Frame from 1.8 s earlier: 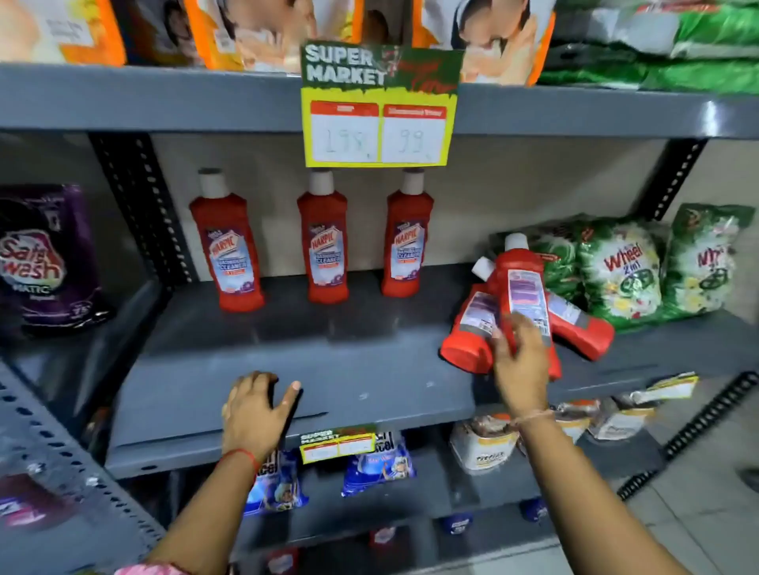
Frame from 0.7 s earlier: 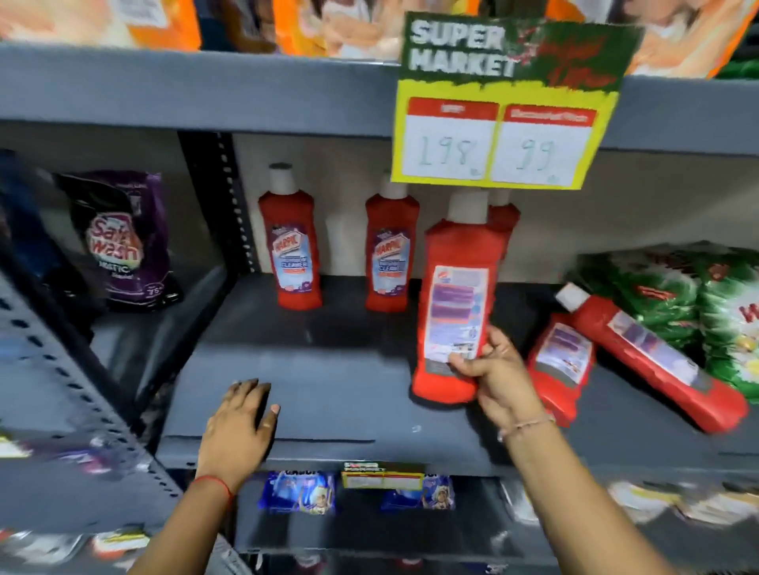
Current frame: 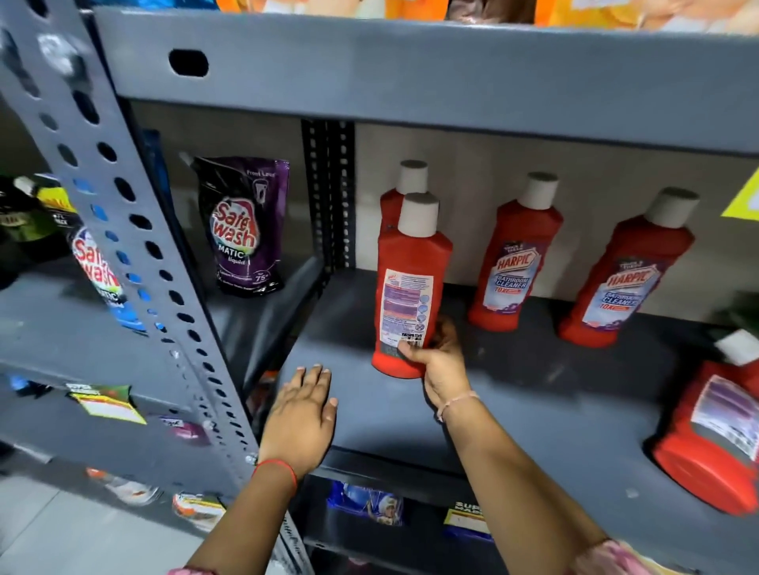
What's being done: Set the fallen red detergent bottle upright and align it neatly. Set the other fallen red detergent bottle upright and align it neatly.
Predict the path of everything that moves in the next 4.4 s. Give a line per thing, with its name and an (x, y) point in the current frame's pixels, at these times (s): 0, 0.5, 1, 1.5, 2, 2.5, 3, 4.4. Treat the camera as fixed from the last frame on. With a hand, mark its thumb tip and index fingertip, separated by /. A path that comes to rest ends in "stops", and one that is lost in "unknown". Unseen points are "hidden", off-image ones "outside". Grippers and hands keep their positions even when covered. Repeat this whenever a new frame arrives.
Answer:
red Harpic bottle with white cap: (408, 292) (410, 290) (405, 290) (399, 297) (395, 294) stops
red Harpic bottle with white cap: (747, 356) (747, 356) (747, 356) (747, 356) (747, 356) (747, 356) outside (537, 309)
left hand: (332, 400)/(326, 363) (330, 399)/(324, 359) (331, 399)/(325, 360) (331, 400)/(326, 362) (334, 395)/(327, 363) (430, 431)/(420, 389) (518, 439)/(488, 392) (395, 426)/(378, 377)
right hand: (386, 343)/(414, 318) (355, 345)/(436, 333) (359, 354)/(424, 334) (397, 376)/(398, 345) (401, 363)/(401, 339) (628, 433)/(688, 389) outside (512, 350)/(542, 330)

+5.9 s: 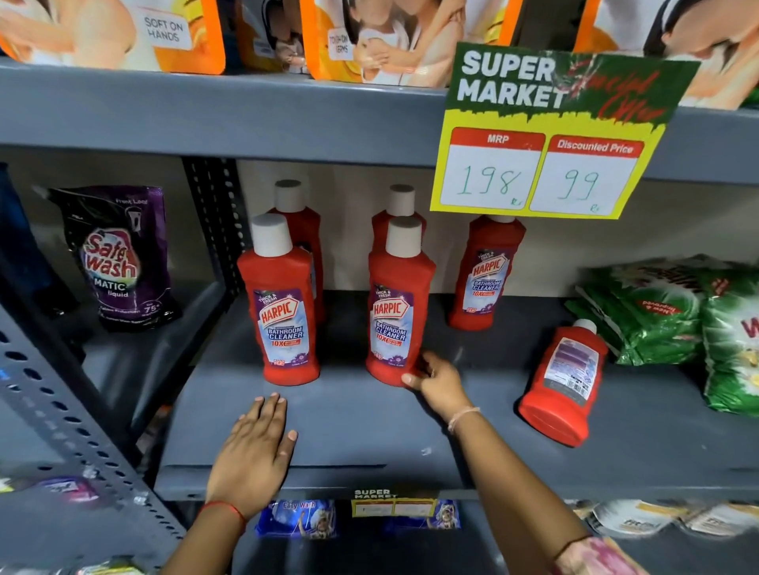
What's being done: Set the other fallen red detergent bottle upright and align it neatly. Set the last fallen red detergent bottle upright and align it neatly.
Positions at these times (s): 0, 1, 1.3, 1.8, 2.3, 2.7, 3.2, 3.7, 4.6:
red Harpic bottle with white cap: (566, 381) (566, 381) (563, 378) (573, 370) (521, 308) (515, 314) (513, 310) (506, 315) (516, 330)
left hand: (293, 427)/(278, 387) (308, 435)/(291, 399) (346, 433)/(327, 398) (347, 432)/(327, 395) (347, 430)/(327, 394) (347, 430)/(326, 393) (351, 436)/(325, 394) (349, 433)/(325, 395) (345, 435)/(327, 397)
right hand: (401, 381)/(405, 356) (519, 394)/(511, 362) (549, 374)/(566, 375) (563, 385)/(567, 372) (503, 350)/(530, 327) (470, 368)/(535, 333) (462, 368)/(527, 350) (499, 388)/(497, 361) (510, 413)/(507, 380)

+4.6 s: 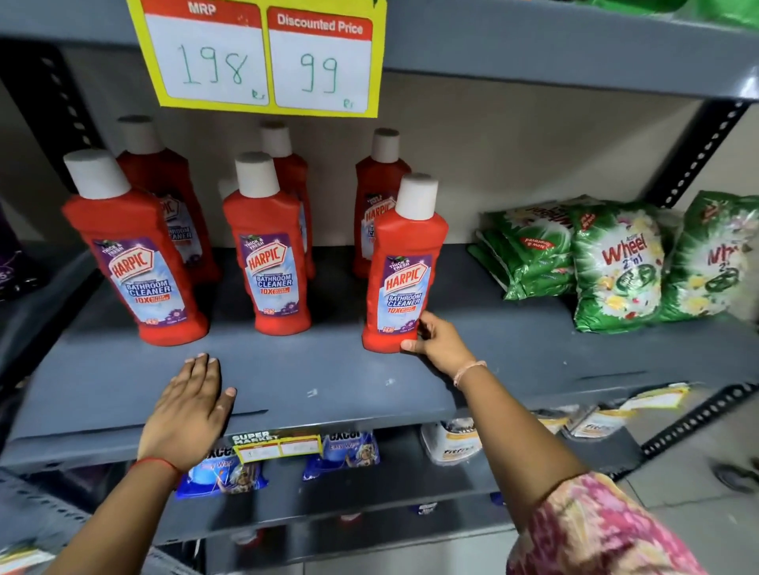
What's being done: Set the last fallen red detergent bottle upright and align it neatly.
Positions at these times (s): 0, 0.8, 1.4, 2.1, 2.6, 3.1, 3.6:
red Harpic bottle with white cap: (135, 255) (135, 255) (135, 255) (135, 255) (135, 255) (135, 255) (132, 291)
red Harpic bottle with white cap: (268, 251) (268, 251) (268, 251) (284, 293) (283, 308) (291, 306) (291, 306)
red Harpic bottle with white cap: (402, 270) (418, 304) stops
left hand: (229, 386)/(212, 352) (231, 385)/(212, 354) (150, 389)/(148, 356) (148, 389)/(147, 356) (127, 390)/(121, 358) (99, 385)/(97, 355) (101, 391)/(98, 357)
right hand: (401, 351)/(402, 321) (417, 389)/(414, 351) (274, 376)/(287, 337) (291, 378)/(295, 342) (291, 402)/(312, 350) (153, 348)/(196, 311) (156, 382)/(182, 340)

